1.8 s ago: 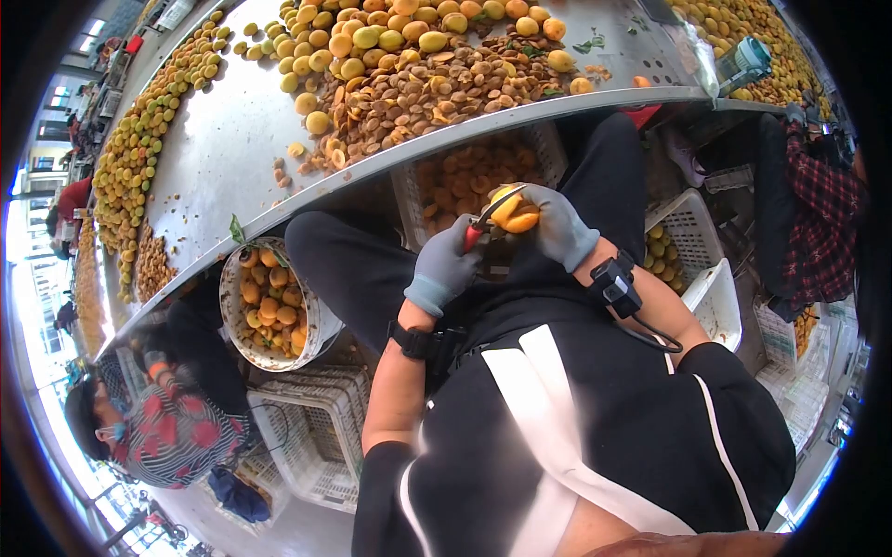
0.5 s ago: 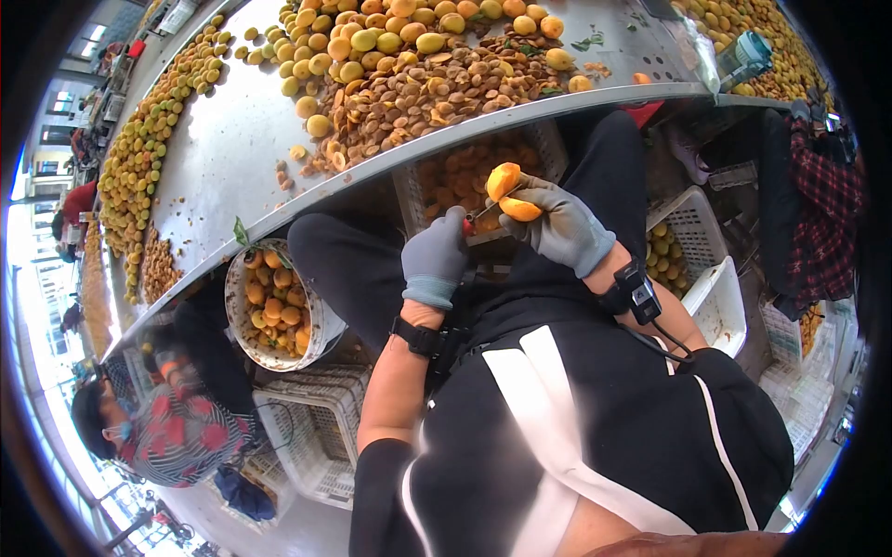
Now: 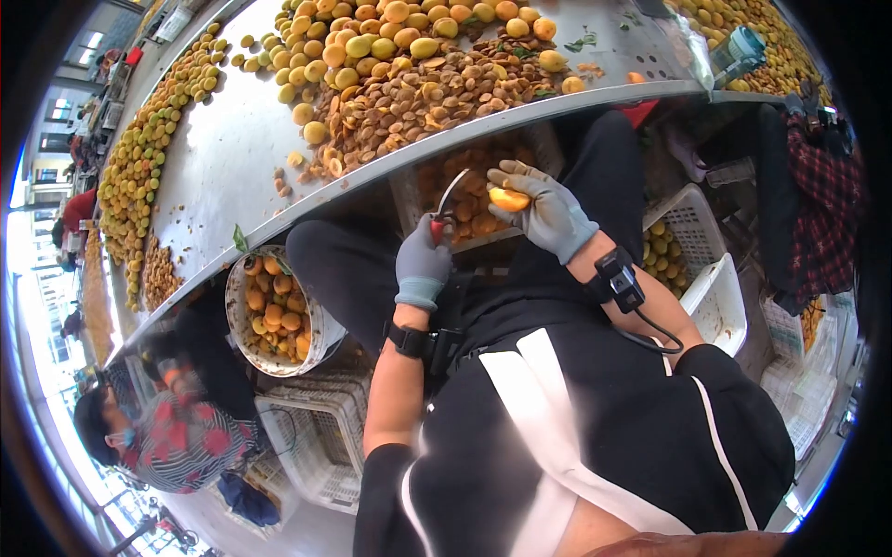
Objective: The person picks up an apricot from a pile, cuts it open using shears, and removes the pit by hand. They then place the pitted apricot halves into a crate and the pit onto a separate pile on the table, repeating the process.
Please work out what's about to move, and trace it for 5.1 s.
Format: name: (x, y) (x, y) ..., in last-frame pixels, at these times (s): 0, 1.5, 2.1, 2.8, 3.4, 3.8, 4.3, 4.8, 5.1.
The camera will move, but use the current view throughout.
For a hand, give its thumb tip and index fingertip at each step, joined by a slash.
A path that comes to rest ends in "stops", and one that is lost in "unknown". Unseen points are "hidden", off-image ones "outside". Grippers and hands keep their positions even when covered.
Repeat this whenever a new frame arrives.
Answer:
red-handled curved knife: (442, 213) (463, 210) (466, 211) (454, 206) (471, 225) (478, 230) (485, 231) (488, 237) (487, 222)
yellow-orange apricot: (517, 26) (517, 26) (508, 29) (514, 128) (519, 186) (529, 186) stops
left hand: (446, 233)/(439, 223) (463, 235)/(462, 216) (470, 235)/(468, 221) (468, 219)/(465, 207) (467, 240)/(467, 206) (470, 248)/(476, 210) (482, 249)/(480, 217) (480, 251)/(480, 216) (475, 236)/(480, 209)
right hand: (515, 179)/(502, 166) (523, 25)/(508, 9) (518, 41)/(514, 25) (531, 142)/(496, 109) (523, 206)/(493, 162) (532, 207)/(501, 163) (532, 212)/(512, 164) (528, 218)/(516, 169) (517, 212)/(514, 162)

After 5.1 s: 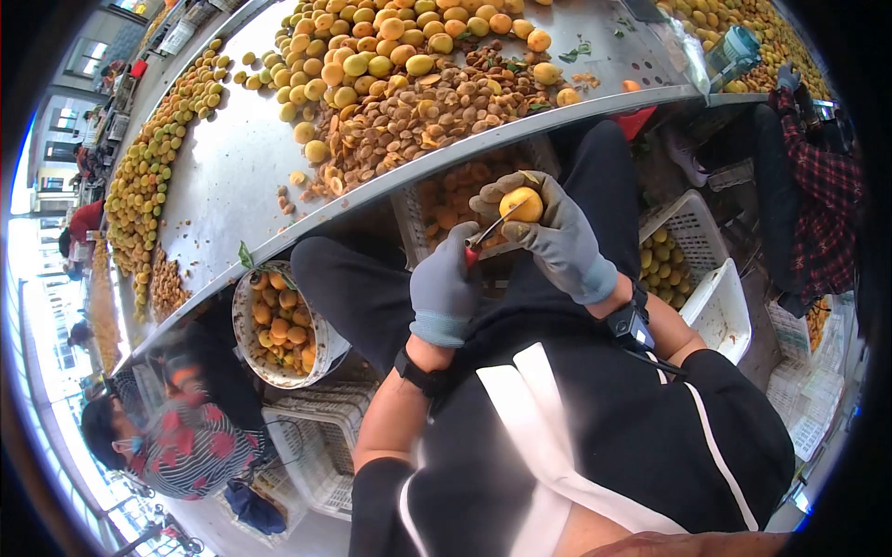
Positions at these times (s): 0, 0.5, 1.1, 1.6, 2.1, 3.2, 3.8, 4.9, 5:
yellow-orange apricot: (521, 206) (514, 204) (499, 203) (487, 212) (486, 207) (491, 212) (492, 210) (490, 213) (490, 217)
left hand: (470, 254)/(474, 227) (483, 256)/(478, 228) (475, 253)/(467, 236) (471, 251)/(461, 242) (460, 241)/(454, 233) (471, 250)/(462, 236) stops
right hand: (506, 232)/(503, 181) (504, 227)/(498, 190) (499, 215)/(486, 190) (496, 215)/(481, 195) (482, 215)/(473, 199) (487, 228)/(472, 201) (489, 221)/(476, 202) (498, 220)/(478, 207) (501, 222)/(482, 211)

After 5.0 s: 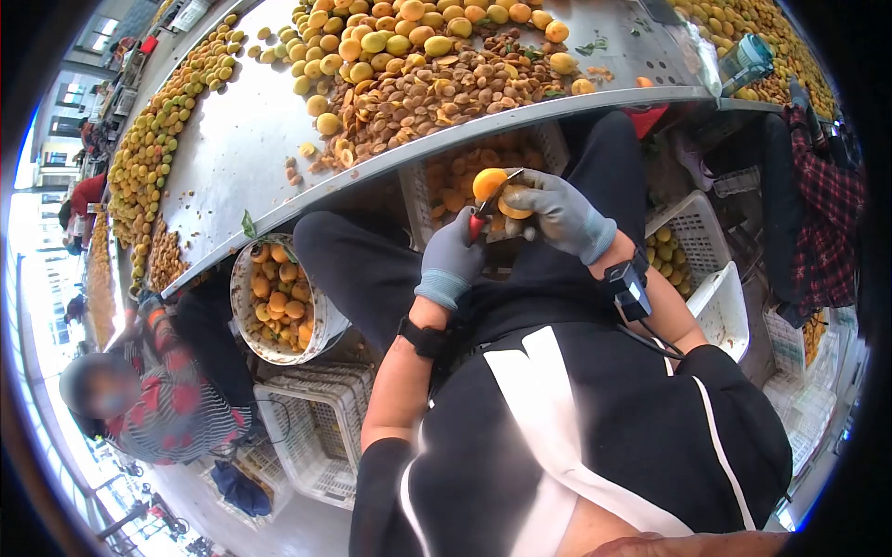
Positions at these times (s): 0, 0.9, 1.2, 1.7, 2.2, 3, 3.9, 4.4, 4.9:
red-handled curved knife: (482, 209) (455, 203) (456, 205) (459, 207) (460, 208) (450, 208) (464, 214) (448, 199) (472, 216)
yellow-orange apricot: (503, 192) (530, 186) (523, 188) (521, 185) (525, 199) hidden hidden hidden hidden
orange apricot: (556, 31) (556, 31) (556, 31) (556, 31) (556, 31) (556, 31) (554, 28) (542, 86) (526, 175)
right hand: (514, 196)/(495, 186) (536, 175)/(523, 168) (534, 183)/(520, 170) (532, 186)/(516, 167) (532, 196)/(522, 181) (528, 176)/(503, 139) (545, 35)/(561, 21) (558, 97)/(541, 65) (509, 207)/(505, 155)

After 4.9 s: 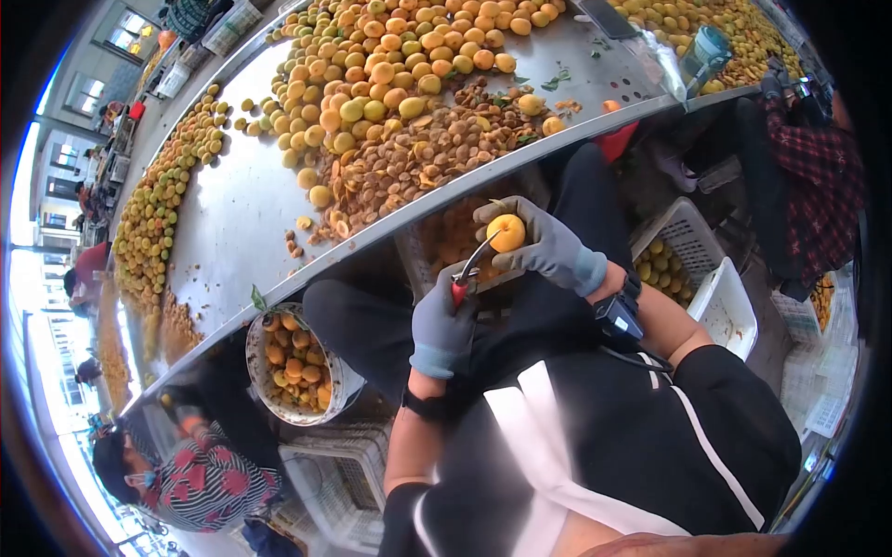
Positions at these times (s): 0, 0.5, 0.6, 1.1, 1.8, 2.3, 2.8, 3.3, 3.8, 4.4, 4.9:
orange apricot: (506, 233) (502, 242) (503, 242) (508, 238) (488, 246) (491, 242) (489, 243) (488, 244) (505, 247) (514, 234) (504, 247)
right hand: (494, 266)/(485, 216) (486, 269)/(484, 224) (485, 269)/(484, 223) (494, 261)/(491, 218) (497, 241)/(481, 230) (499, 232)/(483, 230) (498, 230)/(480, 236) (501, 241)/(472, 233) (513, 246)/(487, 223) (522, 236)/(500, 218) (514, 242)/(494, 229)

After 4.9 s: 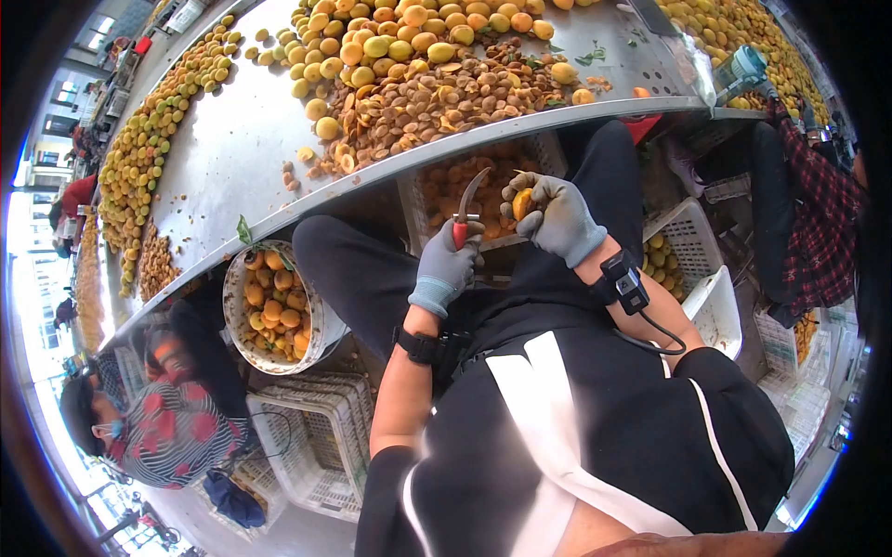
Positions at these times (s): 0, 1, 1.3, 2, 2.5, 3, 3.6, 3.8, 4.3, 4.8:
red-handled curved knife: (463, 216) (460, 217) (453, 215) (449, 214) (449, 202) (483, 215) (492, 219) (497, 214) stops
greenish-yellow apricot: (563, 74) (563, 74) (563, 74) (561, 68) (548, 72) (531, 183) (536, 183) (532, 182) (527, 191) (529, 189)
left hand: (478, 241)/(481, 229) (478, 240)/(479, 229) (473, 237)/(473, 227) (470, 232)/(470, 227) (473, 216)/(466, 200) (479, 234)/(479, 191) (483, 236)/(485, 205) (490, 226)/(489, 205) (492, 246)/(487, 218) (493, 236)/(486, 216)
right hand: (535, 199)/(516, 182) (528, 195)/(513, 174) (526, 209)/(521, 180) (557, 68)/(548, 43) (560, 68)/(541, 66) (540, 195)/(513, 161) (534, 198)/(521, 157) (550, 182)/(511, 163) (530, 201)/(511, 172) (529, 197)/(519, 167)

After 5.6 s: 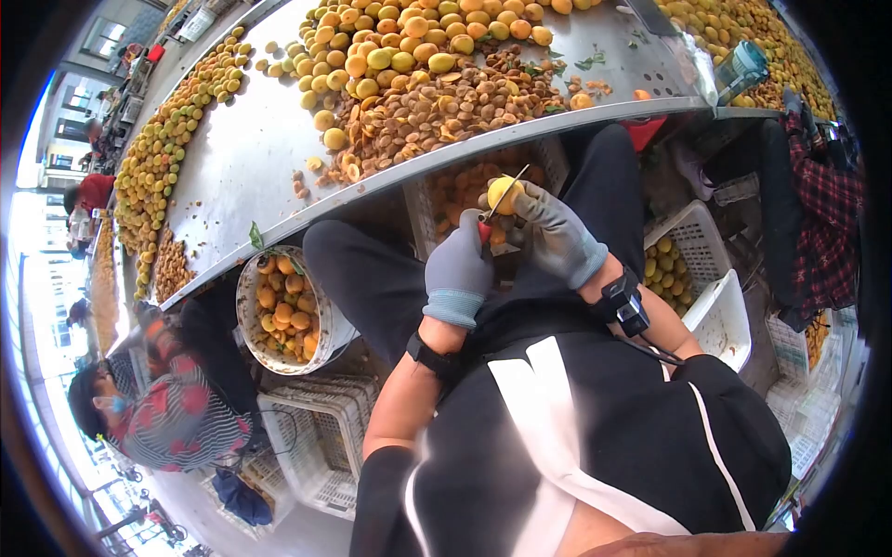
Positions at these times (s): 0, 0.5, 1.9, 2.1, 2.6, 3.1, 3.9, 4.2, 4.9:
red-handled curved knife: (489, 216) (490, 219) (494, 220) (495, 221) (462, 209) (459, 194) (501, 213) (530, 240) (431, 185)
greenish-yellow apricot: (506, 195) (511, 196) (507, 199) (504, 200) (501, 223) (497, 220) (514, 225) (517, 214) (524, 187)
left hand: (484, 236)/(478, 222) (479, 230)/(475, 219) (493, 238)/(487, 226) (499, 245)/(494, 226) (494, 233)/(480, 198) (499, 226)/(475, 183) (529, 248)/(495, 191) (540, 254)/(520, 197) (447, 192)/(487, 172)
right hand: (516, 199)/(496, 187) (513, 200)/(501, 194) (505, 199)/(498, 193) (514, 197)/(500, 210) (511, 200)/(491, 215) (496, 194)/(486, 208) (503, 200)/(484, 206) (509, 186)/(497, 198) (523, 151)/(505, 173)

